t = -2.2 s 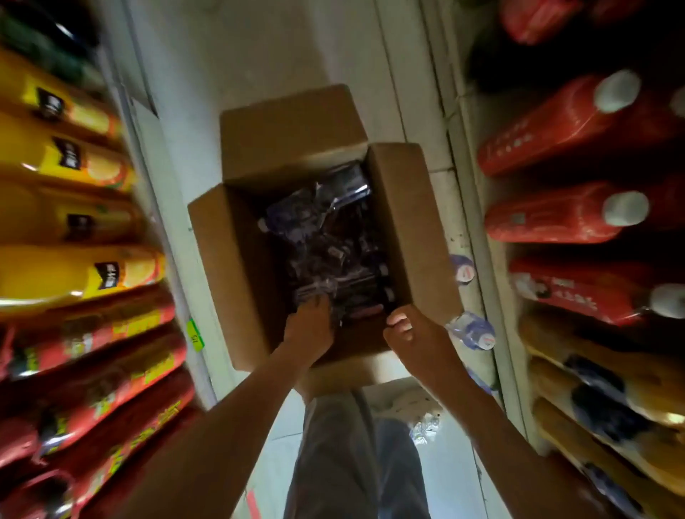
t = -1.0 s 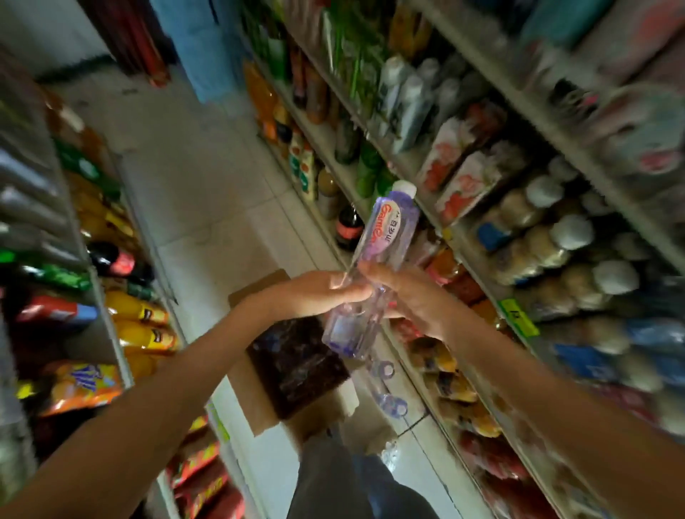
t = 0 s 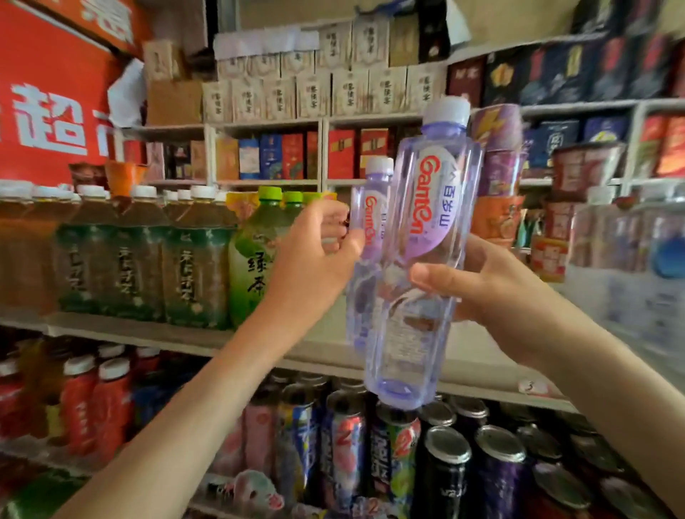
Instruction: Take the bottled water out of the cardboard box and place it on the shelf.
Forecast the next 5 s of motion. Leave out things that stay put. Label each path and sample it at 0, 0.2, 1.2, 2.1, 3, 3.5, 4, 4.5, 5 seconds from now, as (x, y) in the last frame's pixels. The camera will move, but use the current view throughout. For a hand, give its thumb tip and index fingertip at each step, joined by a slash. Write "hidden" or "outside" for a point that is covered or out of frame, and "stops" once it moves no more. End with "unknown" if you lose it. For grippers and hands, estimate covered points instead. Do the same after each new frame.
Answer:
clear purple Ganten water bottle: (421, 257) (476, 207) (441, 250) (426, 249) hidden hidden hidden hidden hidden
clear purple Ganten water bottle: hidden hidden hidden hidden hidden outside outside outside (126, 479)
left hand: (361, 226)/(355, 207) (400, 191)/(367, 167) (378, 158)/(362, 146) (348, 211)/(365, 218) outside outside outside outside outside/(147, 505)
right hand: (403, 287)/(398, 255) (460, 230)/(450, 213) (424, 257)/(431, 242) (422, 236)/(446, 218) outside unknown

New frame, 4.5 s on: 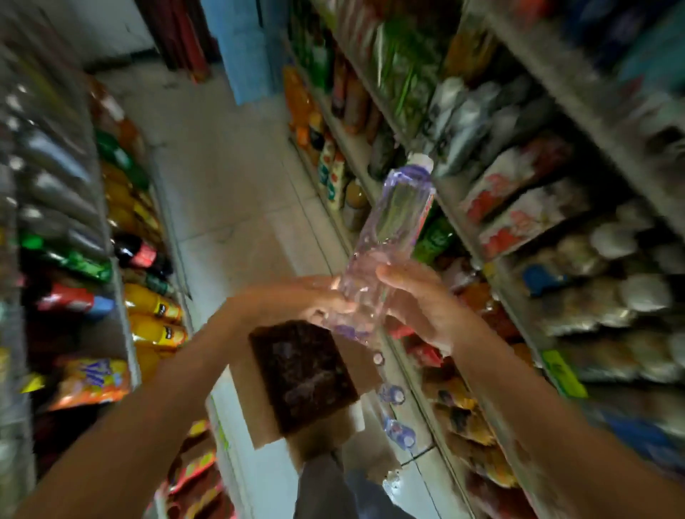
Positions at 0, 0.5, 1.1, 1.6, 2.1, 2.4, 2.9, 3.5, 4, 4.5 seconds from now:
clear purple Ganten water bottle: hidden hidden hidden hidden hidden hidden hidden hidden (298, 369) (313, 396)

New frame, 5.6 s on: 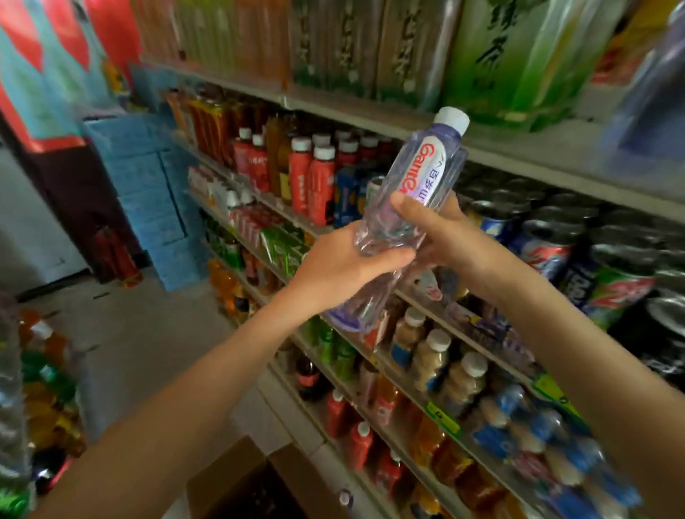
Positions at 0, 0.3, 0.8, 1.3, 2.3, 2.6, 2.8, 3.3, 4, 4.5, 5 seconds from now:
clear purple Ganten water bottle: (398, 219) (512, 136) outside outside outside outside outside stops
clear purple Ganten water bottle: hidden hidden hidden hidden hidden hidden hidden hidden outside outside (292, 430)
left hand: (412, 249)/(409, 233) (516, 190)/(476, 173) outside outside outside outside outside (306, 359)/(305, 353) (282, 512)/outside (290, 505)/(291, 514) (296, 464)/(302, 461)
right hand: (389, 192)/(399, 182) (485, 124)/(483, 124) outside outside outside outside outside (300, 351)/(299, 352) outside outside (281, 428)/(281, 436)

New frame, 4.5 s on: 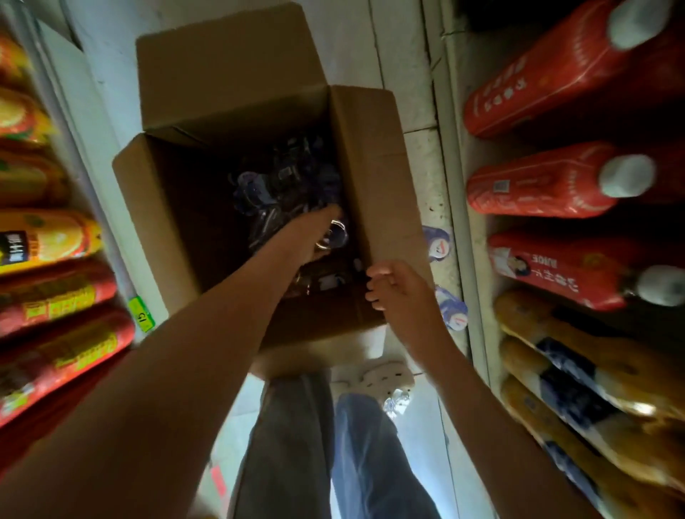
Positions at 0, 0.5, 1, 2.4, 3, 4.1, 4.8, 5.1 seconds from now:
clear purple Ganten water bottle: hidden hidden hidden hidden hidden hidden (279, 242) (298, 258)

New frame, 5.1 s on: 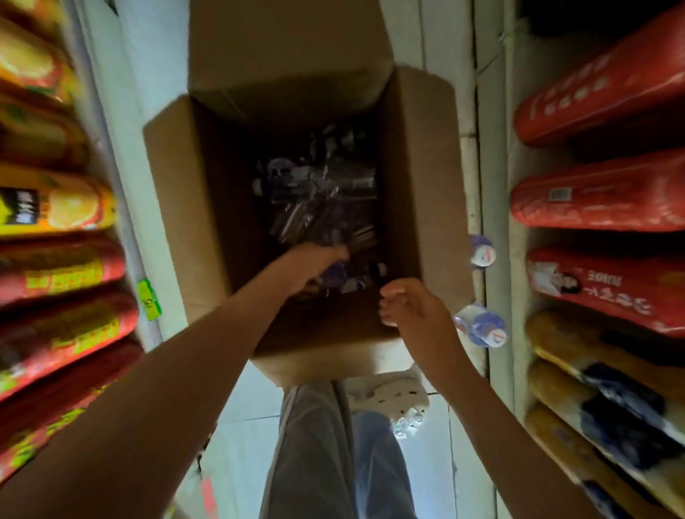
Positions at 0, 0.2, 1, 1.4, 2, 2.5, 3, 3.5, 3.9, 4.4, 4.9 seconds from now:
clear purple Ganten water bottle: (330, 251) (366, 279) hidden hidden hidden hidden hidden hidden hidden hidden hidden
left hand: (348, 253)/(338, 262) (375, 324)/(353, 322) unknown
right hand: (389, 298)/(379, 292) (402, 322)/(423, 348) unknown

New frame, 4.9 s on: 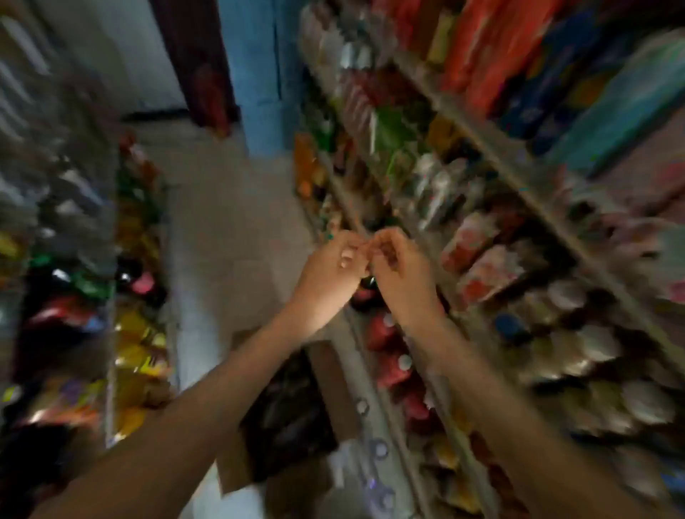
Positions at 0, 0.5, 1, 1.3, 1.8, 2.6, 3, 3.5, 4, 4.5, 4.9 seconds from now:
clear purple Ganten water bottle: hidden (290, 424) (290, 432) (284, 431) (393, 292) hidden hidden hidden hidden hidden hidden
left hand: (373, 249)/(376, 251) (288, 442)/(286, 436) (292, 446)/(288, 439) (294, 431)/(282, 437) (392, 341)/(400, 327) unknown
right hand: (372, 252)/(365, 247) (313, 425)/(311, 426) (311, 434)/(306, 433) (321, 433)/(319, 434) (381, 327)/(392, 286) unknown

